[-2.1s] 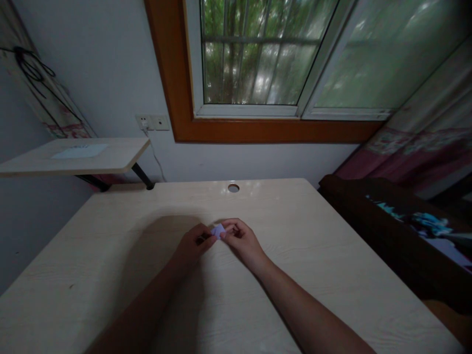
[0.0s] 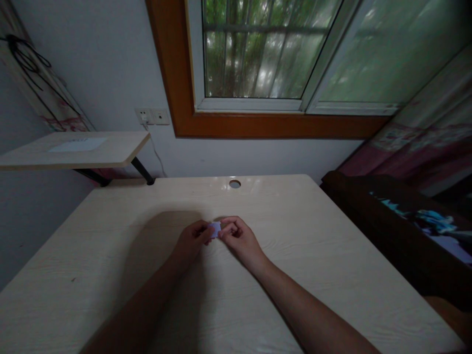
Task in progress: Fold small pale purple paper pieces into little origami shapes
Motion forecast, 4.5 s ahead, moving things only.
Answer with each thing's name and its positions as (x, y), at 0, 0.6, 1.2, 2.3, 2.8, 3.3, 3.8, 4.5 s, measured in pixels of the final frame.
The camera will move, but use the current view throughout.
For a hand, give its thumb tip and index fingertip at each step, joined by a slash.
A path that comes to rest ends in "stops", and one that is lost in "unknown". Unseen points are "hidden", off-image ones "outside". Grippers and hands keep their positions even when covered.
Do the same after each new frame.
left hand: (214, 229)/(211, 237) (213, 228)/(210, 237) (213, 229)/(212, 233) (213, 233)/(211, 217) (212, 233)/(209, 216) (209, 229)/(204, 214) (213, 231)/(208, 216) (215, 233)/(209, 215)
right hand: (219, 234)/(222, 223) (224, 228)/(222, 230) (222, 231)/(220, 234) (218, 236)/(218, 237) (220, 241)/(219, 240) (223, 232)/(222, 233) (219, 234)/(218, 237) (220, 233)/(221, 238)

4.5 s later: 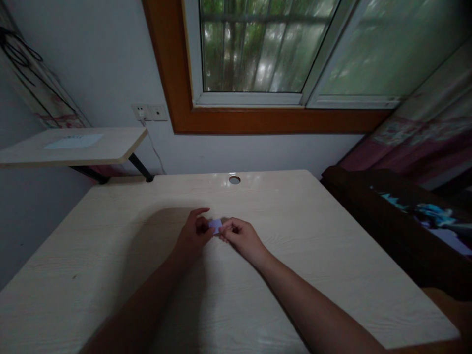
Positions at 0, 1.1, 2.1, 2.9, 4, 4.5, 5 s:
small pale purple folded paper: (215, 226) (220, 226) (218, 229) (219, 237) (219, 234) (221, 235) (227, 225)
left hand: (215, 229)/(208, 211) (213, 232)/(220, 227) (212, 229)/(215, 228) (215, 234)/(217, 235) (214, 233)/(217, 234) (217, 236)/(218, 238) (208, 229)/(210, 230)
right hand: (220, 229)/(221, 234) (223, 229)/(224, 233) (226, 228)/(222, 228) (222, 234)/(220, 235) (227, 234)/(221, 233) (225, 238)/(220, 239) (235, 226)/(230, 225)

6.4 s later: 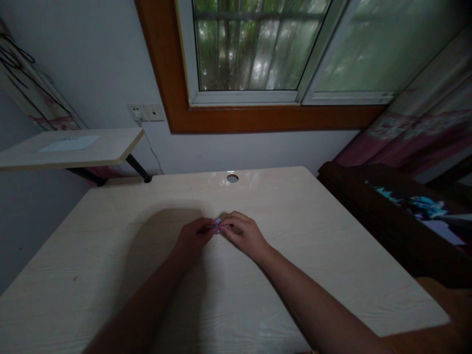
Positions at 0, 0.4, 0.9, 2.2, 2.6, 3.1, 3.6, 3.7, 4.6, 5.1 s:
left hand: (216, 231)/(216, 226) (215, 230)/(217, 229) (207, 223)/(207, 223) (214, 226)/(211, 228) (216, 227)/(214, 224) (216, 231)/(214, 235) (214, 229)/(212, 234) (214, 229)/(212, 234) (215, 227)/(215, 231) (213, 227)/(215, 232)
right hand: (223, 229)/(220, 229) (222, 230)/(219, 228) (232, 220)/(230, 220) (224, 225)/(223, 229) (225, 222)/(225, 225) (221, 229)/(221, 232) (228, 223)/(226, 225) (229, 221)/(226, 223) (225, 225)/(225, 229) (223, 227)/(223, 230)

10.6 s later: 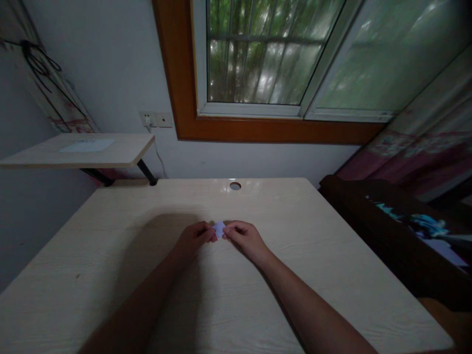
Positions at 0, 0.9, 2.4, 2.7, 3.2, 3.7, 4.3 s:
left hand: (214, 231)/(214, 237) (212, 228)/(212, 232) (214, 231)/(212, 231) (213, 233)/(212, 233) (215, 233)/(212, 234) (215, 235)/(215, 223) (215, 233)/(212, 226)

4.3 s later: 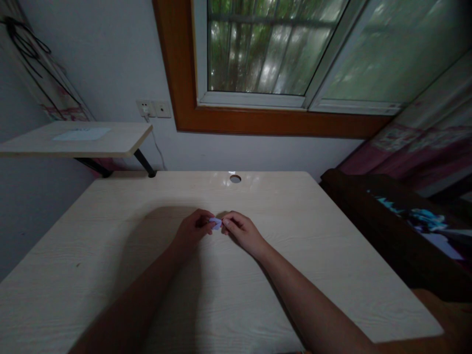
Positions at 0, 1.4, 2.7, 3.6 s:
left hand: (214, 225)/(212, 218) (212, 224)/(213, 224) (214, 225)/(217, 226) (215, 227)/(216, 226)

